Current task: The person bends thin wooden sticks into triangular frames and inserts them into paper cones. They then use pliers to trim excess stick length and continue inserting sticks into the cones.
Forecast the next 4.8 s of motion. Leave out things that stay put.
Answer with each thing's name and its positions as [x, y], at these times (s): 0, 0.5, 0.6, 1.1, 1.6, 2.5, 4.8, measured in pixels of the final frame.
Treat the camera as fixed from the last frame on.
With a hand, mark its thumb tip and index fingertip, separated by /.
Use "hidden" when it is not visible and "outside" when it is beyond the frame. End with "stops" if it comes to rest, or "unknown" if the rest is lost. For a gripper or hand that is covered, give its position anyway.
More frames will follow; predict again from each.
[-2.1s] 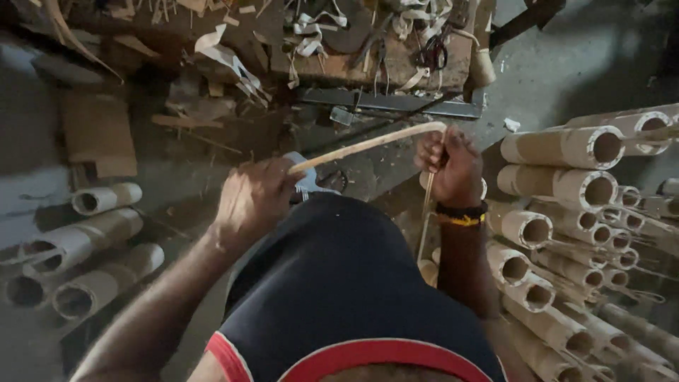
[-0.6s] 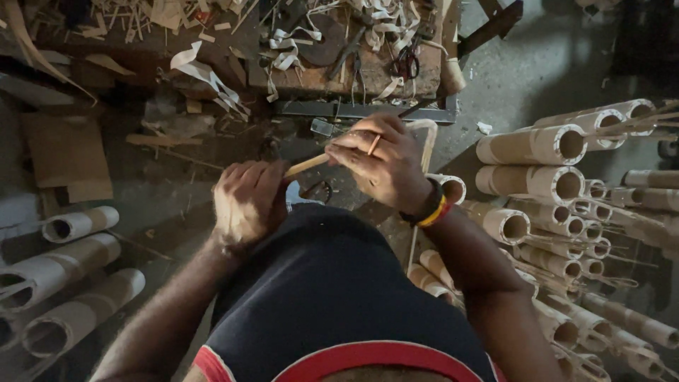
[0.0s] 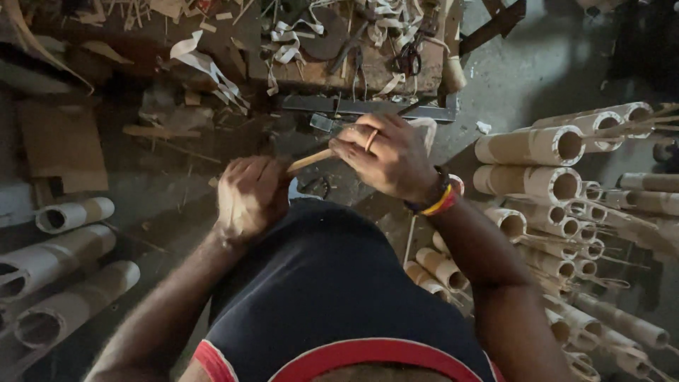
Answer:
bent thin cardboard strip: [321, 156] [352, 146] [379, 127] [376, 132] [358, 129] [380, 132] hidden
left hand: [285, 175]/[284, 161] [278, 172]/[277, 161] [269, 169]/[268, 158] [261, 167]/[261, 156] [277, 163]/[273, 155] [325, 147]/[327, 149] outside
right hand: [333, 158]/[332, 142] [361, 136]/[376, 130] [415, 113]/[413, 109] [434, 137]/[412, 175] [409, 154]/[393, 151] [419, 163]/[413, 161] unknown

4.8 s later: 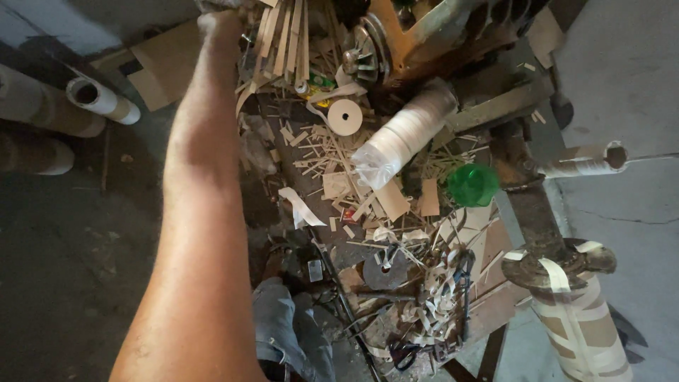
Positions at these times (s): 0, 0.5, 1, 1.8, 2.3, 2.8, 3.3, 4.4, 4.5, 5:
bundle of thin flat sticks: hidden [244, 43] [237, 107] [457, 285] outside outside outside outside outside outside
left hand: [242, 12]/[232, 14] [242, 47]/[246, 58] [262, 189]/[269, 194] outside/[435, 377] outside outside outside outside outside outside

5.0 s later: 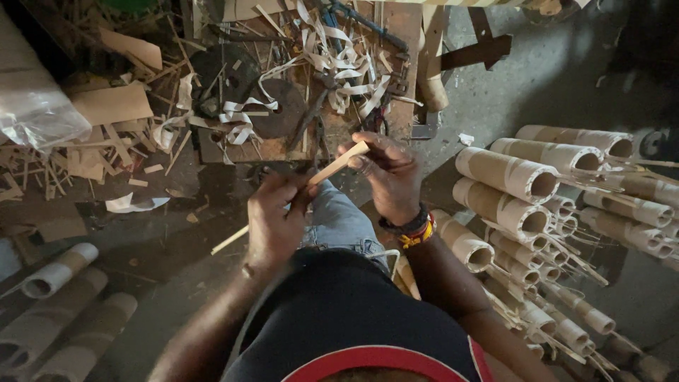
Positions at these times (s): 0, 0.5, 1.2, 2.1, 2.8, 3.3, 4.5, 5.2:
bundle of thin flat sticks: [291, 195] [300, 181] [354, 150] [294, 20] [294, 100] [337, 128] [322, 130] [301, 144]
left hand: [308, 191]/[311, 174] [316, 178]/[326, 158] [375, 138]/[374, 124] [329, 129]/[298, 90] [300, 123]/[312, 123] [331, 154]/[336, 152] [320, 141]/[324, 138] [315, 138]/[316, 129]
right hand: [354, 161]/[358, 136] [365, 144]/[377, 118] [408, 97]/[425, 77] [380, 157]/[381, 148] [339, 146]/[340, 113] [363, 79]/[357, 74] [352, 89]/[397, 10] [399, 79]/[397, 62]

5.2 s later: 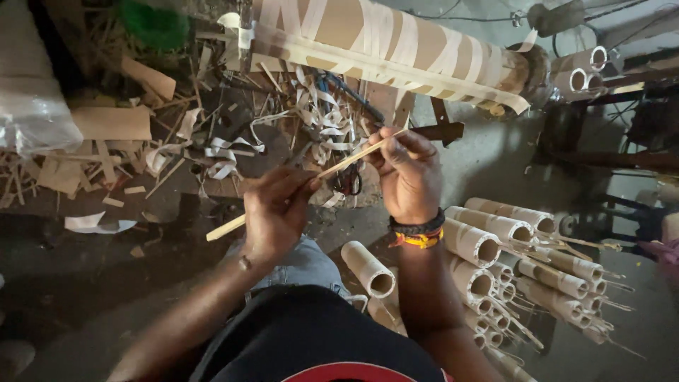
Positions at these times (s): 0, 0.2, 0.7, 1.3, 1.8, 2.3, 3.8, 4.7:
bundle of thin flat sticks: [302, 186] [306, 185] [333, 172] [361, 155] [369, 155] [369, 156] [388, 140] [388, 130]
left hand: [315, 182]/[316, 175] [317, 182]/[319, 174] [343, 171]/[347, 152] [375, 154]/[375, 141] [382, 159]/[380, 144] [382, 161]/[381, 142] [396, 126]/[397, 123] [399, 125]/[402, 127]
right hand: [390, 146]/[390, 134] [400, 143]/[399, 132] [414, 136]/[414, 129] [433, 123]/[435, 119] [436, 124]/[443, 118] [434, 125]/[443, 118] [420, 71]/[427, 62] [424, 71]/[431, 67]

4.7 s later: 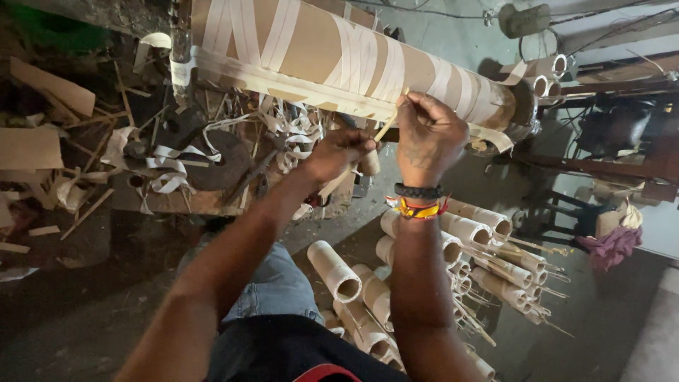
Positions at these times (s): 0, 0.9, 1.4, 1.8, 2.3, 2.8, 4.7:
bundle of thin flat sticks: [361, 155] [367, 138] [394, 131] [406, 10] [434, 65] [438, 83] [399, 131]
left hand: [372, 146]/[375, 147] [363, 139]/[368, 141] [353, 98]/[369, 91] [377, 54]/[389, 56] [416, 55]/[425, 57] [418, 65]/[428, 64] unknown
right hand: [404, 99]/[412, 94] [406, 108]/[415, 102] [406, 111]/[417, 105] [405, 114]/[417, 105] [409, 129]/[422, 119] [410, 140]/[420, 132] [419, 125]/[423, 126]

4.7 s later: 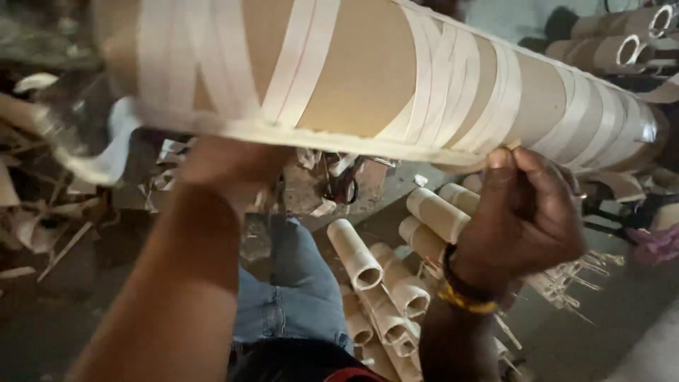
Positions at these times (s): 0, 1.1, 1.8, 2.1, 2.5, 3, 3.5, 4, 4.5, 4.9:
bundle of thin flat sticks: [467, 168] [278, 217] [256, 235] [233, 252] [217, 253] [179, 326] [152, 353] [156, 345] stops
large black-handled scissors: [342, 183] [337, 186] [365, 239] [368, 261] [328, 347] outside outside outside outside outside
right hand: [500, 164]/[507, 165] [320, 176]/[342, 175] [351, 218]/[356, 221] [363, 246]/[367, 239] [364, 376]/[342, 341] outside/[284, 350] outside/[281, 348] outside/[273, 345] outside/[270, 344] outside/[270, 341]

